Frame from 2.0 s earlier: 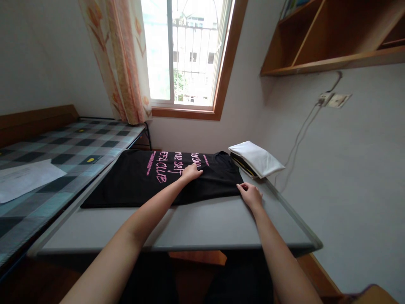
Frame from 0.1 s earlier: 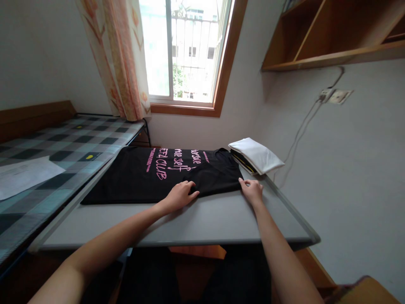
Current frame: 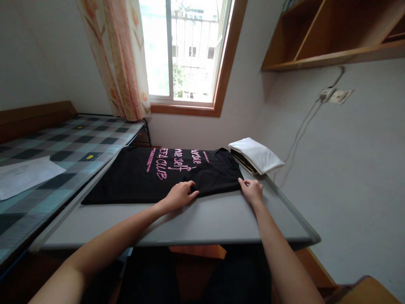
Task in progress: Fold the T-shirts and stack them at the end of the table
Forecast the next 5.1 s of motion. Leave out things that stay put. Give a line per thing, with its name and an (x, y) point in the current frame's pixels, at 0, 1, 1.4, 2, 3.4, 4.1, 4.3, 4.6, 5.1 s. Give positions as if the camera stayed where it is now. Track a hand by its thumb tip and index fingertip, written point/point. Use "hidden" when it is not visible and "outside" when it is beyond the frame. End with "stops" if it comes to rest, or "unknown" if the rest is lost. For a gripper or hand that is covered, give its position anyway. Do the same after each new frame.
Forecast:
left hand: (198, 193)/(197, 188) (200, 194)/(199, 194) (202, 199)/(206, 198) (191, 182)/(189, 176) (202, 202)/(208, 195) (200, 196)/(200, 183) (201, 201)/(203, 185) (187, 199)/(190, 182) (110, 202)/(116, 193)
right hand: (239, 179)/(241, 185) (241, 180)/(242, 183) (227, 181)/(229, 188) (238, 179)/(240, 184) (236, 178)/(238, 178) (219, 187)/(219, 177) (217, 189)/(216, 179) (217, 190)/(216, 180) (223, 192)/(221, 186)

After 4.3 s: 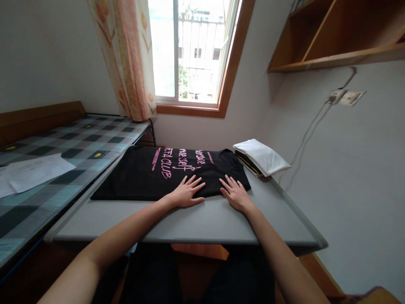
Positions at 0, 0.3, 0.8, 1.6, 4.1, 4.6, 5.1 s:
left hand: (204, 201)/(207, 185) (191, 198)/(194, 181) (117, 198)/(123, 190) (102, 185)/(104, 183) unknown
right hand: (221, 189)/(220, 180) (221, 190)/(220, 180) (227, 192)/(225, 186) (247, 188)/(241, 187) (236, 176)/(237, 178) (240, 174)/(240, 177) (241, 179)/(245, 185)

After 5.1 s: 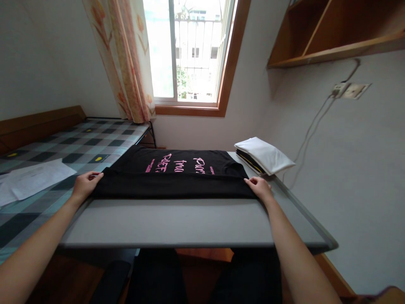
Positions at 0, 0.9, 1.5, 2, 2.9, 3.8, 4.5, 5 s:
left hand: (103, 175)/(101, 176) (103, 175)/(100, 176) (102, 175)/(100, 176) (101, 176)/(99, 177) (163, 174)/(166, 171) (175, 183)/(177, 173) (139, 179)/(142, 171) (117, 199)/(122, 191)
right hand: (244, 179)/(248, 184) (240, 178)/(243, 180) (241, 180)/(249, 179) (242, 181)/(252, 184) (235, 176)/(235, 178) (213, 179)/(212, 172) (227, 187)/(228, 177) (237, 197)/(234, 190)

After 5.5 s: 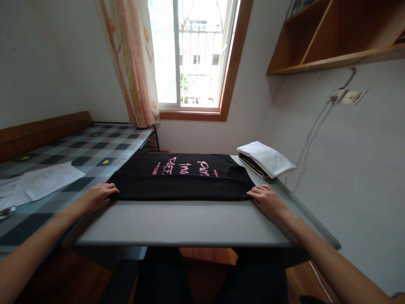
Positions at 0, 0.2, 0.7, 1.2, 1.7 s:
black T-shirt with pink lettering: (180, 177) (181, 177) (181, 186) stops
left hand: (107, 197)/(119, 195) (109, 199)/(114, 201) (106, 213)/(110, 210) (176, 185)/(180, 177) (177, 176)/(178, 171)
right hand: (253, 197)/(246, 195) (257, 199)/(248, 199) (268, 216)/(259, 214) (220, 184)/(218, 178) (220, 176)/(220, 171)

